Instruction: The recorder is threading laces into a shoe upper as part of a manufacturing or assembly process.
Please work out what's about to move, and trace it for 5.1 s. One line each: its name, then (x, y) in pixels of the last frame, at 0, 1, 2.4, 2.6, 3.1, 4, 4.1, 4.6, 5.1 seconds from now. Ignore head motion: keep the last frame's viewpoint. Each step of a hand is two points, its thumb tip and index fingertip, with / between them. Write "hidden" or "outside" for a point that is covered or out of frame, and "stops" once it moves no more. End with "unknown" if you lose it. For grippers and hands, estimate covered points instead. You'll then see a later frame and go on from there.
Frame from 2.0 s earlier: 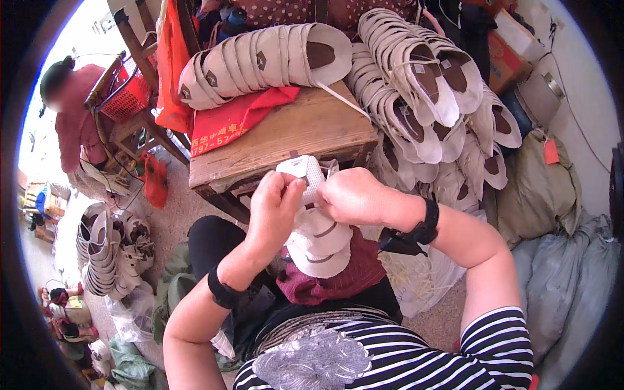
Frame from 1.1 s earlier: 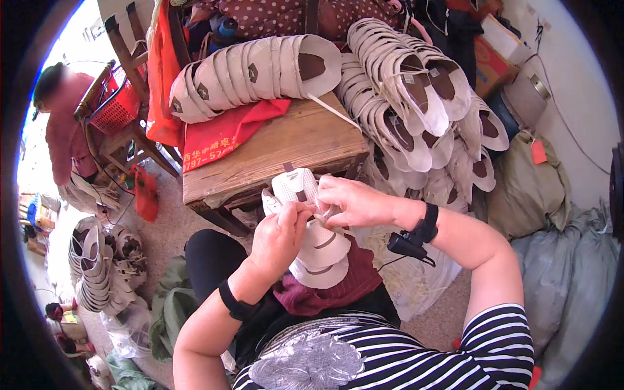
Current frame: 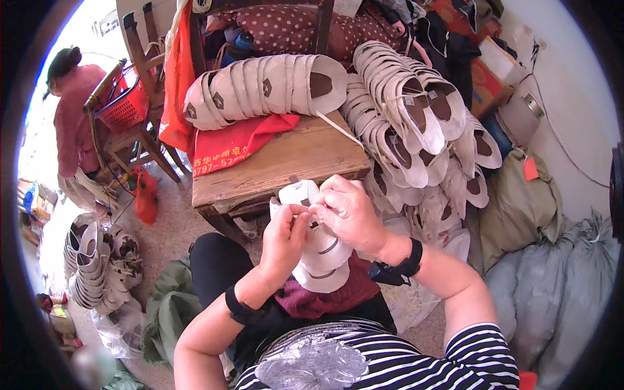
white flat shoelace: (310, 218) (311, 170) (313, 224) (314, 226) (309, 213) (291, 193) (293, 194) (298, 194) (275, 187)
left hand: (307, 215)/(305, 216) (273, 196)/(288, 194) (289, 238)/(289, 244) (273, 235)/(277, 244) (257, 141)/(244, 179) (227, 112)/(220, 158) (235, 112)/(227, 156) (243, 108)/(235, 149) (200, 105)/(213, 129)
right hand: (318, 206)/(322, 204) (340, 82)/(333, 92) (346, 218)/(353, 217) (348, 229)/(355, 226) (331, 261)/(331, 252) (321, 218)/(328, 215) (319, 231)/(324, 224) (329, 234)/(331, 227) (286, 195)/(276, 203)

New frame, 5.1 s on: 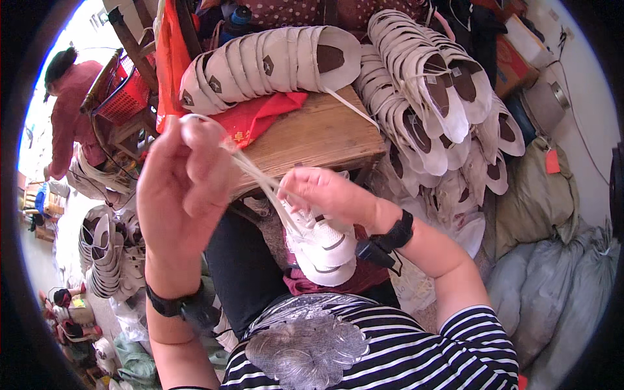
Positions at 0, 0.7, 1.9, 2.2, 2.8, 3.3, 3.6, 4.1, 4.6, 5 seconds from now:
white flat shoelace: (273, 190) (313, 213) (320, 215) (320, 214) (321, 215) (318, 215) (316, 216) (318, 212) (327, 213) (298, 230)
left hand: (174, 116)/(189, 146) (114, 236)/(116, 229) (280, 218)/(289, 221) (293, 223)/(299, 234) (302, 221)/(290, 224) (293, 226)/(291, 210) (300, 218)/(292, 214) (302, 207)/(297, 209) (315, 198)/(314, 217) (296, 165)/(300, 169)
right hand: (290, 190)/(280, 198) (468, 178)/(466, 175) (345, 211)/(348, 214) (340, 210)/(347, 210) (342, 205)/(342, 188) (342, 208)/(340, 202) (332, 210)/(345, 208) (323, 196)/(333, 198) (330, 205)/(333, 199) (300, 204)/(297, 206)

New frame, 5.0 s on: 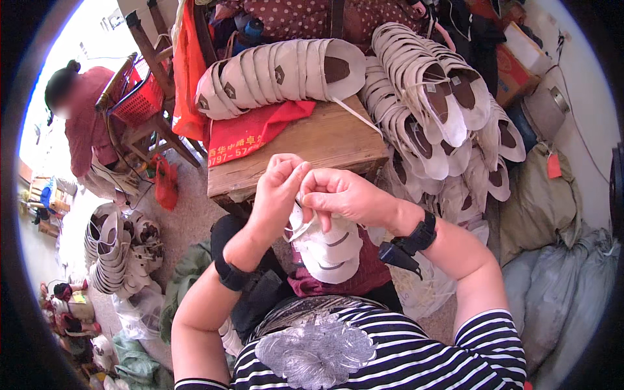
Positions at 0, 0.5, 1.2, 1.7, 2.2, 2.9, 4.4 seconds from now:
white shoe upper: (323, 224) (326, 211) (326, 218) (324, 217) stops
white flat shoelace: (304, 226) (361, 185) (325, 201) (318, 207) stops
left hand: (303, 166)/(306, 171) (337, 227)/(331, 265) (304, 157)/(309, 197) (301, 230)/(294, 220) (298, 231)/(292, 227) (267, 111)/(263, 175) (144, 215)/(144, 220)
right hand: (306, 200)/(304, 203) (376, 44)/(364, 36) (334, 217)/(336, 206) (339, 206)/(341, 207) (342, 202)/(343, 211) (330, 264)/(333, 252) (402, 163)/(396, 157)

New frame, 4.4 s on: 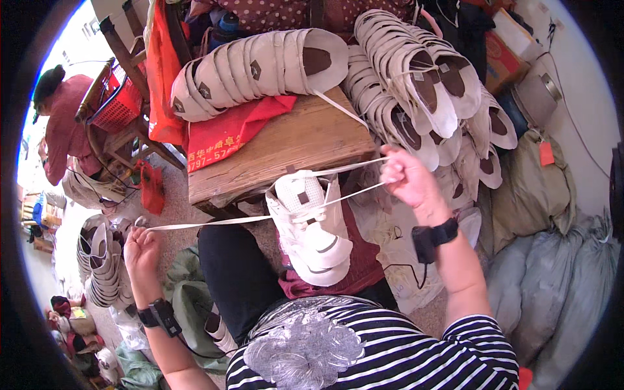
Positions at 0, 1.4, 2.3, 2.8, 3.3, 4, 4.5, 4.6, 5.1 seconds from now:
white flat shoelace: (307, 210) (309, 213) (310, 212) (309, 213) (310, 214) (289, 220) stops
left hand: (132, 222)/(132, 228) (281, 222)/(285, 230) (285, 213)/(279, 202) (290, 218)/(284, 215) (305, 195)/(302, 205) (257, 200)/(262, 195) (263, 205)/(268, 202) stops
right hand: (392, 157)/(386, 151) (335, 205)/(340, 199) (338, 204)/(336, 195) (321, 193)/(328, 194) (315, 194)/(316, 195) (309, 205)/(305, 199) (312, 189)/(312, 180) (318, 189)/(317, 179) (303, 196)/(296, 183)

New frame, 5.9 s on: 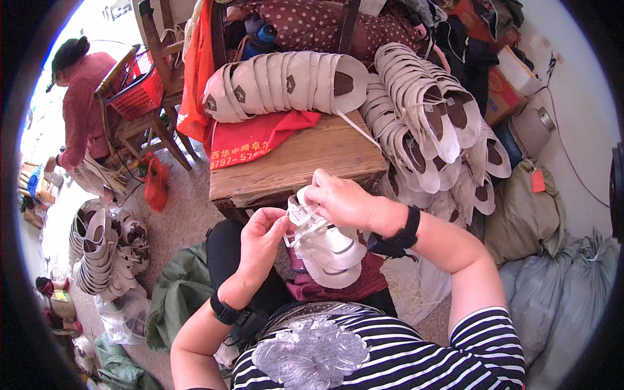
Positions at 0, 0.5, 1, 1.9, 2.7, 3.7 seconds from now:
white flat shoelace: (306, 226) (329, 216) (330, 220) (336, 201) (333, 208) (323, 209)
left hand: (286, 217)/(288, 214) (307, 230)/(305, 225) (308, 217)/(306, 215) (311, 210)/(305, 205) (248, 206)/(245, 194) (281, 227)/(283, 224)
right hand: (316, 207)/(313, 201) (302, 286)/(296, 279) (314, 293)/(313, 283) (355, 183)/(358, 179) (395, 191)/(393, 186) unknown

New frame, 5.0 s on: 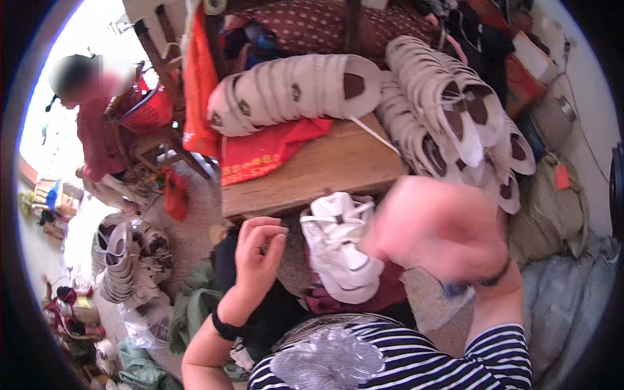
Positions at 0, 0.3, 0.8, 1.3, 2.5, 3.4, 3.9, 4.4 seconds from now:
left hand: (285, 236)/(286, 230) (307, 248)/(307, 238) (317, 223)/(315, 210) (294, 221)/(290, 219) (328, 212)/(329, 198) (227, 220)/(234, 222) (202, 243)/(201, 240) (187, 215)/(191, 203)
right hand: (443, 270)/(433, 256) (378, 231)/(375, 223) (362, 232)/(360, 222) (377, 219)/(377, 210) (354, 221)/(356, 210) (399, 216)/(401, 217) (446, 225)/(443, 222) (399, 217)/(396, 215)

